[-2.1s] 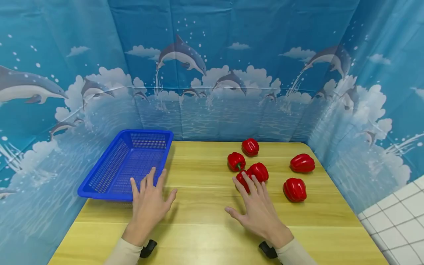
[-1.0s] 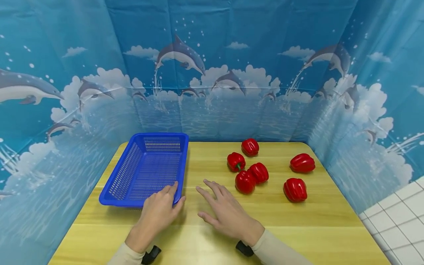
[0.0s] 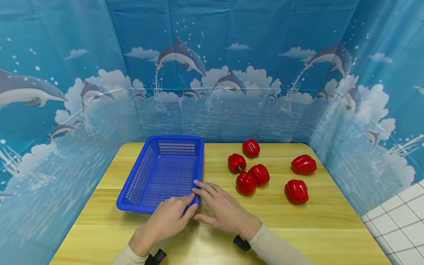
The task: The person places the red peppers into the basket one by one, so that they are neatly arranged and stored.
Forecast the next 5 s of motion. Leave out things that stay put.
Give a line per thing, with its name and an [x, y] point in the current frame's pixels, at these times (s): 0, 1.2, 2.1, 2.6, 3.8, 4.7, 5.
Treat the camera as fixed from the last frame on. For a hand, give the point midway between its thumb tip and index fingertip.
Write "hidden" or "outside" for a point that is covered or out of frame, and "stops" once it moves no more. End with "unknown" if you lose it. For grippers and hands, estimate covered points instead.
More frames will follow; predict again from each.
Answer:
blue plastic basket: [165, 174] [188, 179] [199, 180] stops
left hand: [204, 199] [173, 184] [181, 181] stops
right hand: [199, 202] [220, 208] [235, 210] [238, 199] [247, 182] stops

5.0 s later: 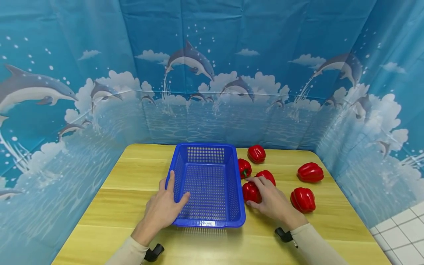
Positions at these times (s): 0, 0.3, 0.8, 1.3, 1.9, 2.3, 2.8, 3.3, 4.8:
red bell pepper: [251, 192] [251, 193] [253, 190] [253, 184] [254, 174] [247, 167] [233, 156] [217, 152] [194, 157]
right hand: [253, 191] [255, 192] [257, 189] [258, 182] [259, 171] [248, 163] [235, 155] [219, 151] [198, 159]

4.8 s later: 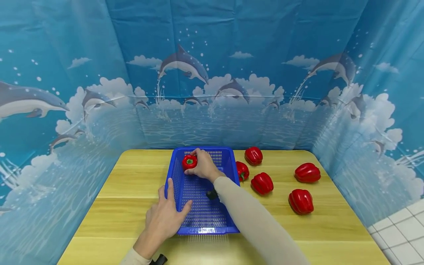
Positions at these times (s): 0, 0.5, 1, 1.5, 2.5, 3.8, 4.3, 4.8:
right hand: [195, 163] [193, 163] [196, 155] [211, 154] [254, 165] [260, 177] [261, 177] [263, 171]

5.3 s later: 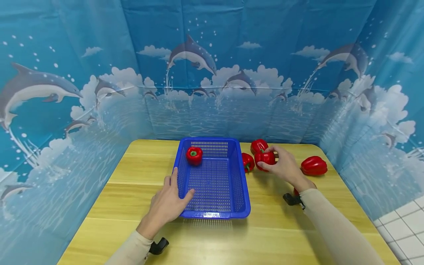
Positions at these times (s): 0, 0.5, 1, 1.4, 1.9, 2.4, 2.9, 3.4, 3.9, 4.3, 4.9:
red bell pepper: [265, 160] [259, 152] [249, 149] [239, 145] [226, 141] [215, 144] [208, 152] [211, 152] [211, 155] stops
right hand: [268, 158] [262, 150] [252, 147] [243, 144] [230, 140] [220, 144] [212, 151] [215, 152] [216, 157] stops

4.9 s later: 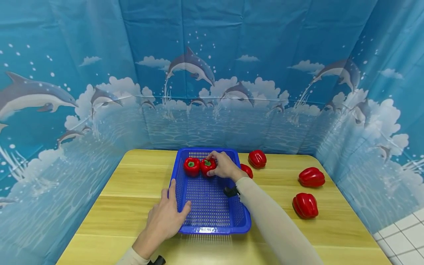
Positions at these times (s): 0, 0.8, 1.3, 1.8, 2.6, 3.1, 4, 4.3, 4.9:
right hand: [213, 167] [216, 161] [219, 161] [228, 162] [252, 165] [250, 173] [257, 173] stops

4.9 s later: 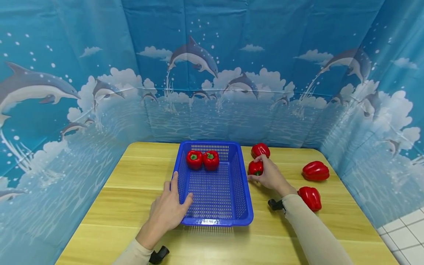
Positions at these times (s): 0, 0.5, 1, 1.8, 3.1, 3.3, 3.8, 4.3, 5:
red bell pepper: [256, 169] [257, 169] [257, 169] [259, 163] [253, 153] [250, 152] [239, 149] [226, 146] [208, 150]
right hand: [258, 169] [259, 170] [259, 168] [261, 160] [257, 150] [254, 149] [243, 146] [228, 144] [209, 148]

